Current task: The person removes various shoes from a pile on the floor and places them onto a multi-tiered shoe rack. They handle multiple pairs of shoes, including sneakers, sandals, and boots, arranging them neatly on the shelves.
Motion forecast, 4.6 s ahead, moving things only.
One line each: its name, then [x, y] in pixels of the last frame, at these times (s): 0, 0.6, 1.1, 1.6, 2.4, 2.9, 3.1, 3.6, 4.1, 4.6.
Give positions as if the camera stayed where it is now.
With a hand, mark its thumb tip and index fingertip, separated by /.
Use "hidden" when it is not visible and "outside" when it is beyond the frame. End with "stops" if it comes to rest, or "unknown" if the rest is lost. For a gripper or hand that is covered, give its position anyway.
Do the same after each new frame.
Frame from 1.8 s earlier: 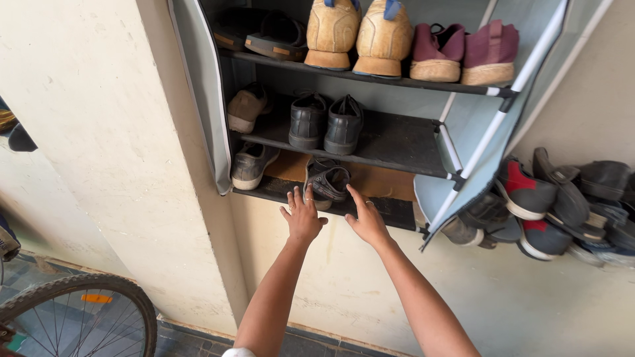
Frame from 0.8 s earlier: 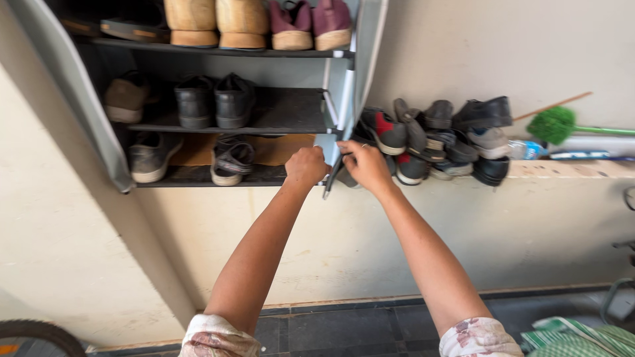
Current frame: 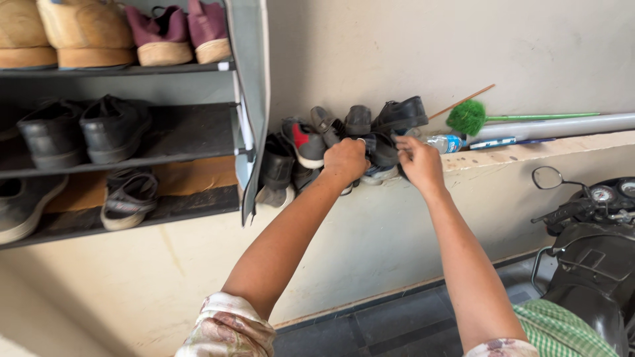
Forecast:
black lace-up shoe: [401, 115] [401, 115] [406, 111] [403, 111] [405, 107] [411, 101] [408, 100] [388, 98] [329, 115] [227, 125]
left hand: [367, 164]/[358, 154] [403, 138]/[396, 130] [409, 130]/[391, 117] [413, 124]/[394, 107] [411, 134]/[405, 112] [404, 147]/[419, 123] [402, 150]/[417, 125] [382, 161]/[400, 130] [335, 183]/[354, 147] [264, 198]/[277, 157]
right hand: [401, 151]/[398, 137] [429, 138]/[433, 132] [426, 131]/[428, 127] [418, 137]/[422, 127] [431, 125]/[422, 126] [425, 125]/[422, 122] [425, 127]/[422, 123] [412, 131]/[409, 123] [371, 147]/[370, 134] [300, 151]/[302, 135]

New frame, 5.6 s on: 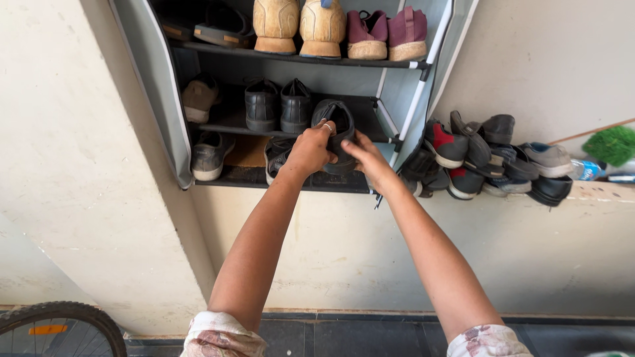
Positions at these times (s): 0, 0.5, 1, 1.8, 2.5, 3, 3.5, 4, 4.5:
black leather shoe: [295, 106] [295, 106] [295, 106] [295, 106] [295, 106] [295, 106] [296, 105] [305, 114] [297, 120]
left hand: [334, 161]/[333, 135] [327, 141]/[324, 115] [336, 138]/[323, 114] [340, 139]/[307, 114] [338, 140]/[323, 111] [341, 137]/[322, 111] [308, 128]/[291, 103] [314, 129]/[302, 105] [283, 107]/[255, 90]
right hand: [344, 142]/[354, 130] [330, 150]/[347, 120] [334, 151]/[346, 123] [333, 150]/[341, 131] [342, 149]/[349, 129] [345, 143]/[354, 126] [347, 134]/[357, 126] stops

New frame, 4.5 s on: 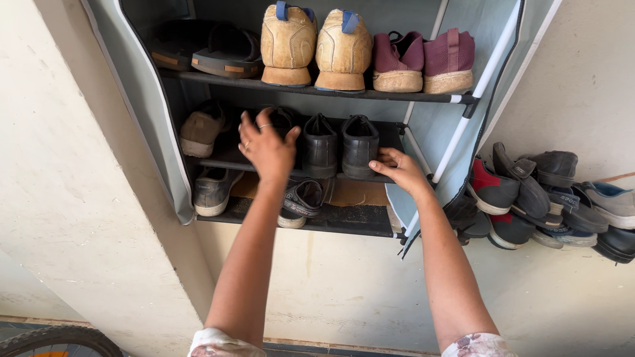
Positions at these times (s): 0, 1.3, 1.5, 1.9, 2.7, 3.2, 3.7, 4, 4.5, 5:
worn dark grey shoe: [554, 168] [554, 168] [554, 168] [554, 168] [535, 168] [527, 168] [541, 161] [566, 148] [615, 130] outside
black leather shoe: [279, 127] [273, 140] stops
left hand: [299, 131]/[268, 111] [389, 162]/[396, 152] [444, 172]/[451, 164] [522, 191]/[528, 177] [530, 176]/[519, 154] [524, 180]/[517, 153] [535, 186]/[537, 162] [549, 183]/[556, 162] [581, 174]/[599, 146] [610, 137]/outside
right hand: [370, 165]/[379, 151] [396, 179]/[397, 158] [437, 185]/[425, 176] [530, 200]/[512, 195] [557, 192]/[558, 186] [539, 197]/[540, 187] [531, 195]/[544, 181] [535, 190]/[563, 171] [550, 175]/[618, 151] [564, 125]/outside

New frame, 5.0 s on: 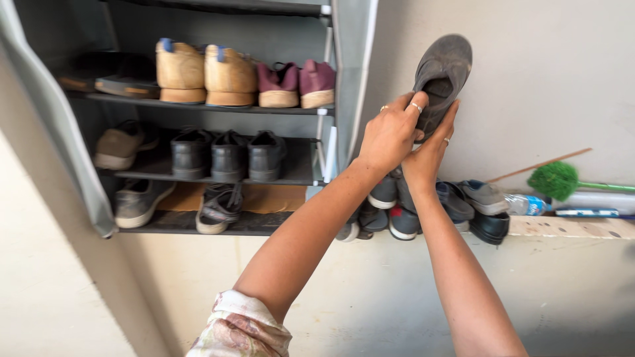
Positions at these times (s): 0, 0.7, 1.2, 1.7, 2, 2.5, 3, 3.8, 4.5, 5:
worn dark grey shoe: [440, 81] [288, 12] outside outside outside outside outside outside outside outside
left hand: [417, 134]/[421, 103] [295, 73]/[274, 15] [285, 15]/outside outside outside outside/[320, 4] outside/[317, 8] outside/[316, 2] outside [304, 2]/outside
right hand: [400, 129]/[461, 104] [281, 70]/[330, 23] [273, 23]/outside [312, 8]/outside [319, 10]/outside [336, 6]/outside outside [338, 1]/outside outside [329, 4]/outside

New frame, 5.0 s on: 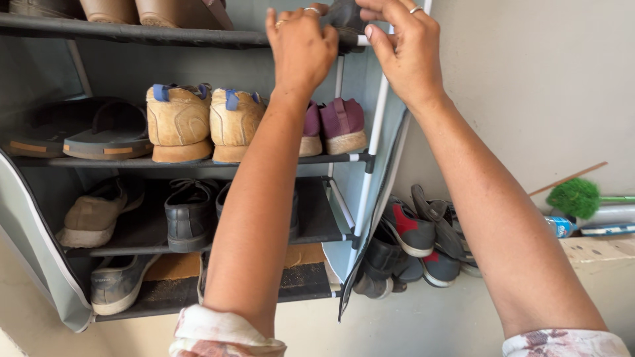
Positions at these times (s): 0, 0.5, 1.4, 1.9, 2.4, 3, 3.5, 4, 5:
blue and grey sneaker: [529, 230] [529, 230] [529, 230] [529, 230] [521, 220] [511, 220] [506, 219] [511, 209] [529, 190]
left hand: [326, 25]/[323, 11] [343, 37]/[339, 29] [508, 175]/[512, 162] [521, 219]/[521, 208] [511, 227]/[501, 214] [511, 215]/[491, 203] [512, 218]/[490, 205] [528, 226]/[508, 212] [532, 229]/[520, 206]
right hand: [372, 26]/outside [433, 59]/[431, 56] [558, 198]/[560, 195] [576, 229]/[579, 227] [557, 239]/[556, 239] [524, 235]/[520, 235] [526, 237]/[521, 234] [522, 239]/[531, 231] [510, 236]/[524, 216]

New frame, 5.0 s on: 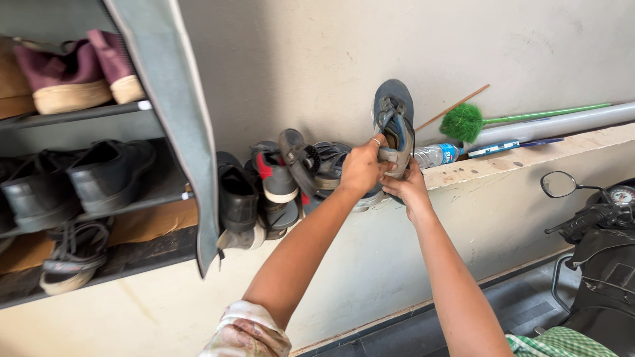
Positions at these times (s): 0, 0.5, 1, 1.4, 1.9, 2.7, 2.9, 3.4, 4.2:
blue and grey sneaker: [394, 127] [347, 115] [237, 106] [48, 108] outside outside outside outside outside
left hand: [393, 168]/[383, 145] [342, 173]/[330, 143] [235, 183]/[211, 136] [66, 207]/[11, 153] outside outside outside outside outside
right hand: [381, 178]/[400, 155] [331, 182]/[359, 149] [230, 193]/[278, 139] [85, 218]/[157, 145] outside outside outside outside [73, 281]/[77, 247]

